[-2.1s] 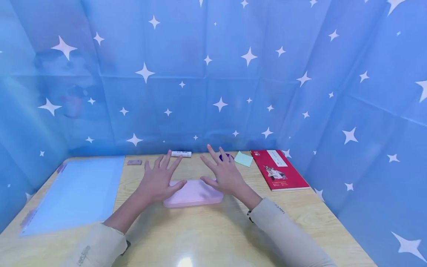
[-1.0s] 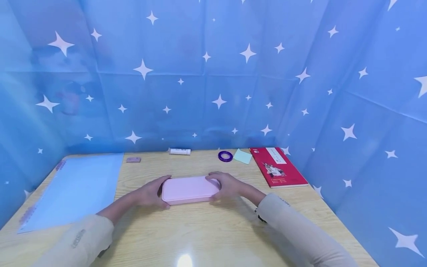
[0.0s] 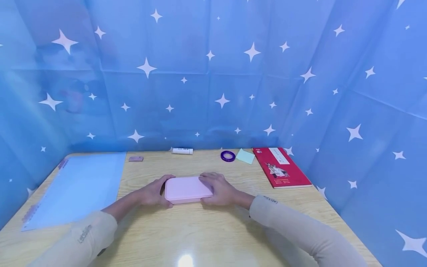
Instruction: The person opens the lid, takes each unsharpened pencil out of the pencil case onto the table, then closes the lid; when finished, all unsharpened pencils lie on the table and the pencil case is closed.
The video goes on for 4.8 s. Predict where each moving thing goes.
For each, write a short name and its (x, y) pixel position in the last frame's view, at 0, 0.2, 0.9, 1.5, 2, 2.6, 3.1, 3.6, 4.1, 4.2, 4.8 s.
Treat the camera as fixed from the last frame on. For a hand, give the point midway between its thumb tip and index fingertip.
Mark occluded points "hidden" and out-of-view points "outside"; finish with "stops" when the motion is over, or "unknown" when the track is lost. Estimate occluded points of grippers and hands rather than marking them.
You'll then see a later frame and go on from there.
pink pencil case: (191, 189) (191, 189) (191, 189) (193, 189) (195, 183) stops
right hand: (205, 189) (205, 188) (204, 188) (204, 176) (212, 161) (215, 169) (213, 181) (212, 183) (213, 184) (213, 183) (216, 177)

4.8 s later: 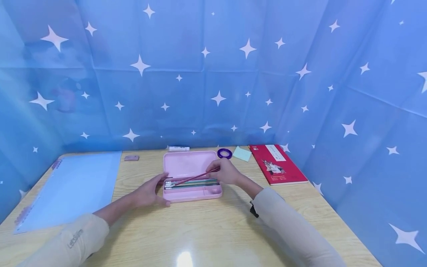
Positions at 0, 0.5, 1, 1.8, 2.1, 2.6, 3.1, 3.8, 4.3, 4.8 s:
red striped pencil: (195, 178) (205, 185) (204, 207) (196, 207) stops
right hand: (212, 175) (220, 183) (226, 204) (225, 205) (225, 205) (226, 204) (215, 188) (207, 183) stops

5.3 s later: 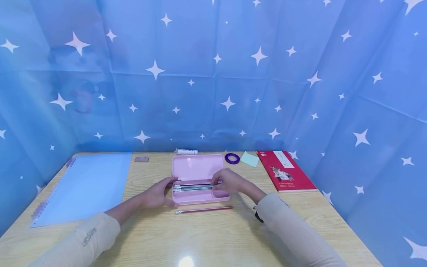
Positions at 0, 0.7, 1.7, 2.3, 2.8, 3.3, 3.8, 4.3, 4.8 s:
teal striped pencil: (199, 188) (202, 199) (204, 212) stops
right hand: (217, 189) (223, 199) (225, 212) (223, 211) (222, 210) (224, 202) (225, 188) stops

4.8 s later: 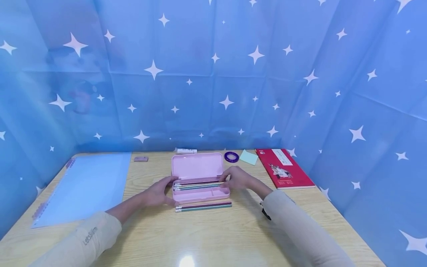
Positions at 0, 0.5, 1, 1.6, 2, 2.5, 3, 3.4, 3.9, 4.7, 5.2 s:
yellow striped pencil: (200, 185) (203, 178) (206, 178) (207, 200) (204, 208) stops
right hand: (225, 185) (226, 173) (230, 174) (233, 191) (234, 206) (235, 208) (232, 199) (225, 185) (225, 185) (225, 178) (231, 174)

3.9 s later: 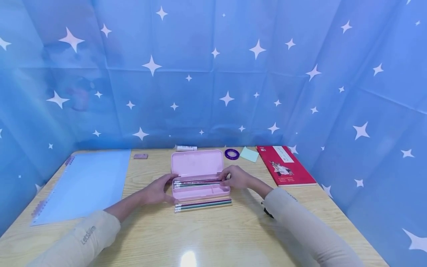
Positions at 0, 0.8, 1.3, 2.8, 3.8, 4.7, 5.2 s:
red striped pencil: (200, 181) (203, 178) (207, 178) (207, 211) (203, 210) stops
right hand: (225, 183) (225, 176) (231, 172) (237, 207) (234, 207) (224, 182) (225, 183)

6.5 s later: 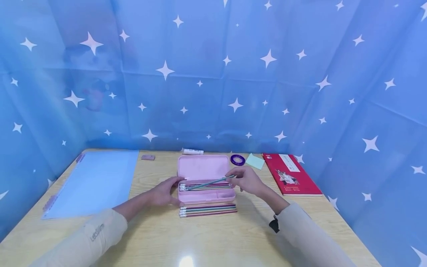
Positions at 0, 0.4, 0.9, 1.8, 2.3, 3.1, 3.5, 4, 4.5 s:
teal striped pencil: (210, 182) (213, 192) (217, 213) (210, 215) stops
right hand: (231, 179) (237, 186) (244, 210) (241, 213) (241, 210) (240, 191) (234, 184) (230, 189) (230, 186)

